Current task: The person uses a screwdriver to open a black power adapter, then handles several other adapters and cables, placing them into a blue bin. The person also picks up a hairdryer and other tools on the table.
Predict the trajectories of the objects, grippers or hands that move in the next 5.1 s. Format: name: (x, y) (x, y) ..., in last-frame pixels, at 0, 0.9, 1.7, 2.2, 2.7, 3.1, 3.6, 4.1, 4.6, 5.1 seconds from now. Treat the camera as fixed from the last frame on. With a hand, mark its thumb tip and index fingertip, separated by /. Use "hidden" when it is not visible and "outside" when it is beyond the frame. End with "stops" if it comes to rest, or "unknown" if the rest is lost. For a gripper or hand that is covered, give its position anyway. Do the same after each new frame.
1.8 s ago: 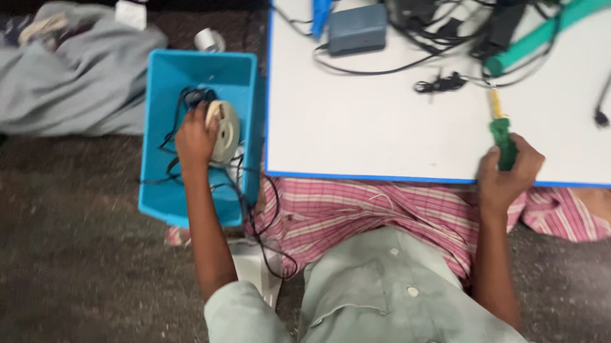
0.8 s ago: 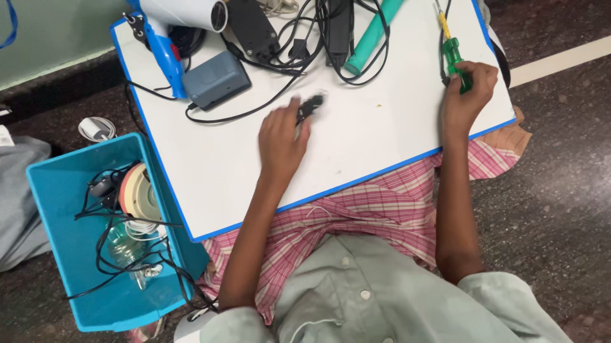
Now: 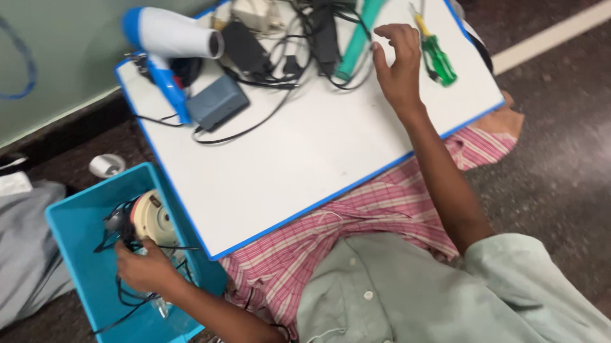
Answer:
small bundled black cable: (131, 240) (136, 298) stops
chunky black adapter with white sticker: (245, 50) (249, 31) (265, 111) (197, 57) (4, 20) (81, 79) (87, 104) (116, 3) (221, 127) (278, 131)
left hand: (148, 241)/(121, 246) (147, 278)/(135, 283) (222, 104)/(240, 85) (134, 77)/(145, 53) outside outside outside (54, 24)/(86, 5) (250, 137)/(203, 119) (239, 181)/(223, 126)
right hand: (378, 45)/(379, 33) (258, 63)/(252, 6) (280, 46)/(276, 40) (267, 73)/(261, 62) unknown

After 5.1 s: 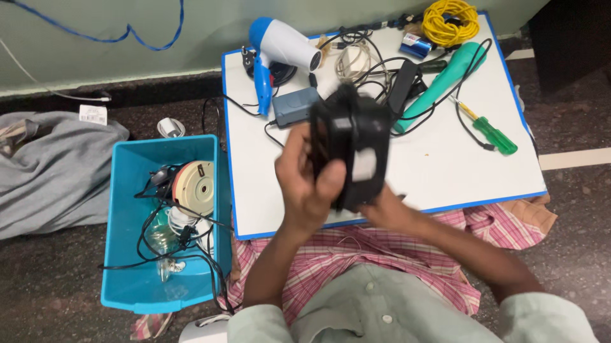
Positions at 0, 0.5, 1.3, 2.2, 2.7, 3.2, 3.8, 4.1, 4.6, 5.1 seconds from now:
chunky black adapter with white sticker: (351, 151) (347, 135) (328, 166) (163, 240) (187, 211) (158, 246) (208, 221) (188, 228) stops
flat black laptop power brick: (402, 87) (402, 87) (402, 87) (402, 87) (402, 87) (402, 87) (402, 87) (402, 87) (402, 87) (424, 79)
small black plug converter: (380, 120) (380, 120) (380, 120) (356, 94) (356, 105) (356, 113) hidden hidden hidden hidden
left hand: (340, 166)/(326, 126) (369, 156)/(331, 129) (315, 182)/(309, 139) (173, 260)/(148, 245) (166, 231)/(201, 178) (169, 245)/(137, 254) (214, 231)/(186, 218) (178, 233)/(160, 230) (202, 273)/(173, 267) (247, 244)/(235, 229)
right hand: (343, 199)/(332, 187) (453, 219)/(443, 200) (375, 169)/(357, 120) (368, 116)/(364, 112) (372, 97)/(370, 93) (366, 113)/(360, 107) (218, 206)/(212, 202) (267, 192)/(250, 174) (399, 71)/(426, 82) (397, 89)/(435, 50)

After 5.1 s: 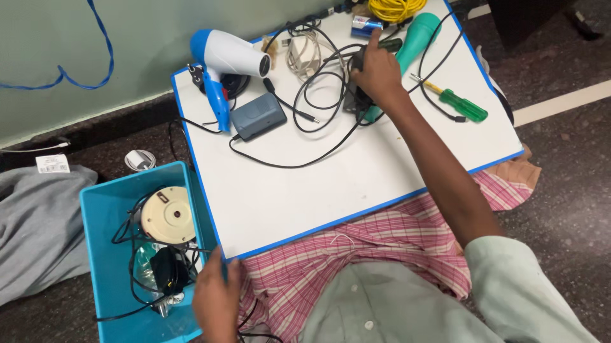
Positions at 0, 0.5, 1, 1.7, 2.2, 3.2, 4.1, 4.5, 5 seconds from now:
chunky black adapter with white sticker: (168, 270) (168, 270) (168, 270) (168, 270) (168, 270) (168, 270) (168, 270) (168, 270) (121, 272)
flat black laptop power brick: (358, 81) (377, 47) (273, 165) (259, 218) (269, 178) stops
black power cord with two-pin plug: hidden hidden (400, 125) (397, 136) (371, 158) (341, 180) (343, 165) (339, 164) (341, 160)
left hand: (236, 263)/(221, 250) (298, 195)/(298, 187) (302, 178)/(285, 157) (264, 222)/(250, 210) (345, 192)/(326, 162) (352, 185)/(342, 163) (354, 176)/(334, 148) (224, 239)/(215, 232) (140, 258)/(119, 273)
right hand: (353, 75)/(381, 29) (380, 55)/(420, 3) (311, 176)/(311, 146) (402, 144)/(409, 137) (378, 173)/(378, 165) (363, 161)/(359, 159) (353, 178)/(345, 160) (341, 171)/(344, 150) (349, 166)/(348, 158)

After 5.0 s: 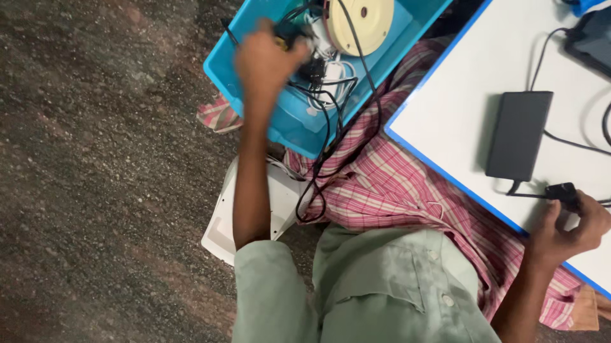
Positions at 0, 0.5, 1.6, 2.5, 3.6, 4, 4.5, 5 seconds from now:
chunky black adapter with white sticker: (286, 38) (242, 21) (287, 82) stops
black power cord with two-pin plug: (563, 194) (572, 187) (541, 184) (558, 209) (598, 230) (609, 249) outside outside
small black plug converter: hidden hidden hidden (529, 229) outside outside outside outside
left hand: (303, 42)/(273, 31) (238, 10)/(229, 16) (255, 84)/(257, 78) (408, 208)/(422, 200) (536, 208)/(541, 187) (552, 205)/(554, 193) (552, 217)/(557, 201) (558, 220)/(570, 207)
right hand: (554, 204)/(569, 200) (564, 197)/(581, 188) (531, 196)/(550, 191) (517, 239)/(558, 226) (561, 228)/(597, 219) (562, 239)/(584, 223) (571, 247)/(586, 230) (567, 241)/(583, 225)

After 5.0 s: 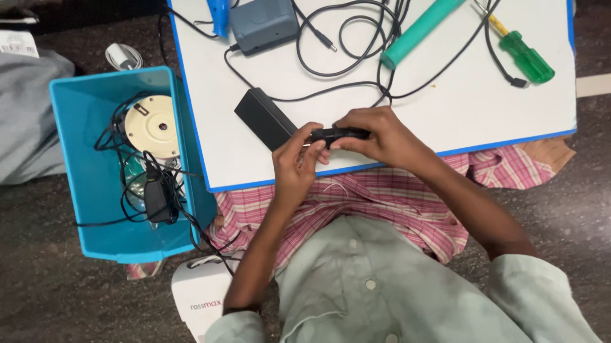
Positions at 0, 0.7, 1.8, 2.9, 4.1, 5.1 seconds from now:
flat black laptop power brick: (266, 120) (274, 121) (328, 23) (322, 32) outside (303, 52)
black power cord with two-pin plug: (351, 134) (475, 104) (500, 160) stops
small black plug converter: (323, 137) (503, 108) (523, 165) stops
left hand: (323, 139)/(323, 124) (275, 133)/(289, 110) (318, 11)/outside (339, 32)/outside outside (237, 50)/outside
right hand: (338, 147)/(339, 127) (482, 107)/(495, 95) (339, 80)/(341, 67) outside (319, 114)/(327, 104) outside

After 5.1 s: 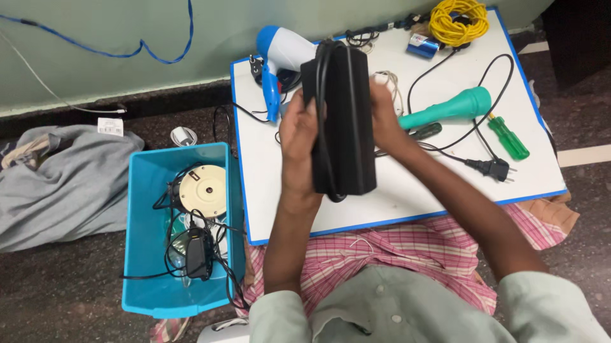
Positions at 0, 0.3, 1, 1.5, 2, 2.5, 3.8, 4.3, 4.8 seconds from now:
flat black laptop power brick: (339, 121) (340, 93) (297, 50) (355, 123) (328, 139) (338, 94) (320, 111) (292, 168) (190, 279)
left hand: (308, 108)/(324, 81) (315, 73)/(324, 68) (277, 33)/(237, 21) (356, 117)/(327, 76) (312, 118)/(328, 105) (327, 84)/(304, 59) (311, 104)/(285, 81) (281, 165)/(253, 149) (179, 293)/(175, 290)
right hand: (348, 86)/(341, 66) (352, 161)/(347, 151) (409, 126)/(401, 118) (402, 84)/(414, 65) (355, 73)/(352, 61) (338, 166)/(327, 158) (344, 176)/(341, 183) (328, 205)/(338, 195) (230, 296)/(238, 280)

